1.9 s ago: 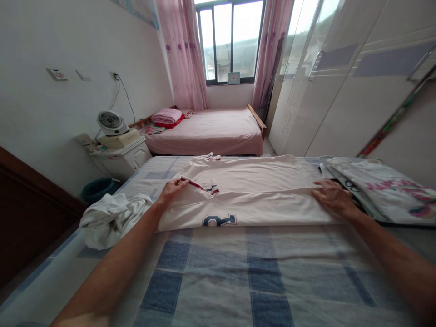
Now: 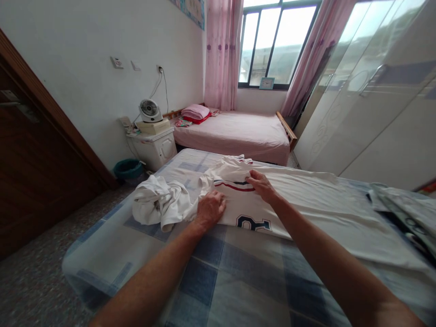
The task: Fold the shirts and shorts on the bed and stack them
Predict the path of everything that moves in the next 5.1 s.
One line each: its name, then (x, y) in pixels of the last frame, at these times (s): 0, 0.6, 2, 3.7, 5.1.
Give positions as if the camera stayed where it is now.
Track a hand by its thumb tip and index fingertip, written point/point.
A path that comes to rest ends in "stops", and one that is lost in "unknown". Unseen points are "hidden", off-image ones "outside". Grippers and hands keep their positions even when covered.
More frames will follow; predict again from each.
white T-shirt with navy letters and striped sleeves: (276, 204) (286, 204) (287, 202) (285, 213) (280, 216)
left hand: (224, 201)/(225, 198) (219, 178)/(221, 178) (222, 199)/(223, 190) (218, 188)/(220, 177) (208, 176)/(209, 178)
right hand: (244, 180)/(243, 180) (251, 186)/(252, 184) (250, 211)/(248, 199) (368, 213)/(364, 211) (339, 197)/(334, 197)

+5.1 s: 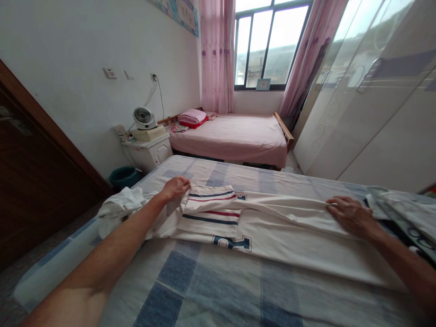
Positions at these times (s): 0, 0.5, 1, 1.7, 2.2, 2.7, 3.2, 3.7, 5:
left hand: (189, 185)/(191, 187) (197, 185)/(196, 188) (197, 197)/(202, 193) (193, 195)/(200, 193) (204, 185)/(206, 185) (186, 186)/(192, 178) (195, 195)/(197, 185) (202, 195)/(202, 186) unknown
right hand: (332, 204)/(328, 203) (325, 201)/(319, 196) (297, 216)/(291, 212) (328, 214)/(318, 209) (375, 238)/(357, 224) unknown

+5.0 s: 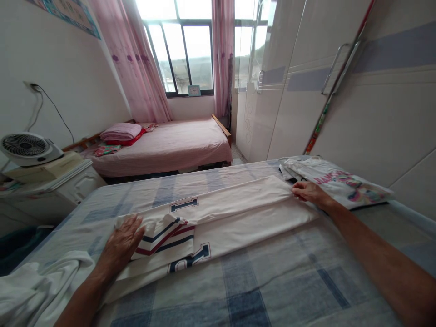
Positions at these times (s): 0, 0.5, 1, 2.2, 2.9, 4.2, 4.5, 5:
right hand: (293, 192)/(292, 194) (311, 207)/(309, 208) (318, 209)/(314, 207) (186, 209)/(185, 214) (183, 214)/(180, 205) (185, 214)/(182, 202) (181, 217)/(180, 205) (187, 215)/(189, 219)

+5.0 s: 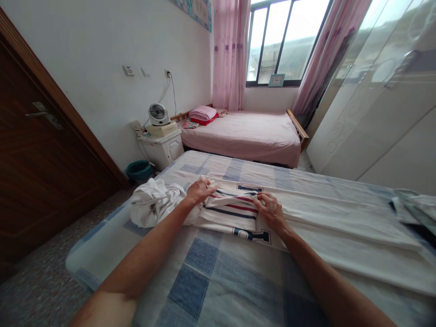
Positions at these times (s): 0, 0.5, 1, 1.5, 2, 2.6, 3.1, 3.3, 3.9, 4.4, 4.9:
white T-shirt with navy letters and striped sleeves: (290, 218) (293, 219) (285, 219) (284, 219) (287, 223) (281, 222) (289, 221) (302, 222) (355, 235) (352, 235) (369, 238)
left hand: (215, 189)/(211, 186) (210, 186)/(210, 187) (226, 215)/(225, 197) (200, 195)/(196, 204) (216, 203)/(210, 205) (218, 206)/(218, 202) (221, 194)/(220, 186) (261, 182)/(256, 168) (335, 225)/(332, 209) (278, 206)/(287, 196) (286, 207)/(296, 204)
right hand: (255, 198)/(254, 202) (255, 198)/(254, 205) (241, 210)/(239, 194) (241, 211)/(240, 197) (284, 209)/(286, 193) (276, 217)/(274, 205) (267, 216)/(264, 203) (319, 204)/(305, 194) (413, 228)/(388, 222) (422, 241)/(418, 229) (309, 243)/(302, 234)

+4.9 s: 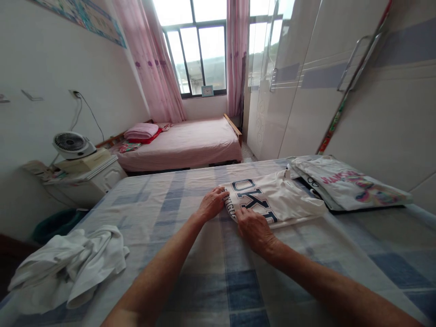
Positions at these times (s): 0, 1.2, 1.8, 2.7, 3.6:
white T-shirt with navy letters and striped sleeves: (272, 200) (231, 152) (225, 202) (228, 204) (229, 204)
left hand: (223, 200)/(230, 194) (196, 154)/(202, 152) (212, 207)/(213, 194) (223, 190)/(222, 182) (215, 189)/(209, 182)
right hand: (241, 223)/(237, 218) (269, 146)/(264, 146) (238, 203)/(232, 190) (225, 185)/(224, 177) (231, 178)/(232, 171)

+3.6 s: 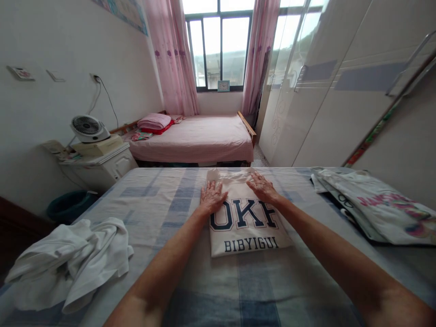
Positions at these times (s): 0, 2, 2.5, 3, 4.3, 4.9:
white T-shirt with navy letters and striped sleeves: (242, 212) (335, 141) (363, 176) (391, 211) hidden (432, 233)
crumpled white garment: (72, 263) (72, 263) (72, 263) (72, 263) (72, 263) (59, 278)
left hand: (228, 193)/(222, 184) (210, 206)/(215, 207) (214, 207)/(216, 209) (212, 205)/(218, 210) (212, 186)/(208, 178) (129, 213)/(121, 219)
right hand: (247, 183)/(248, 175) (370, 108)/(372, 97) unknown

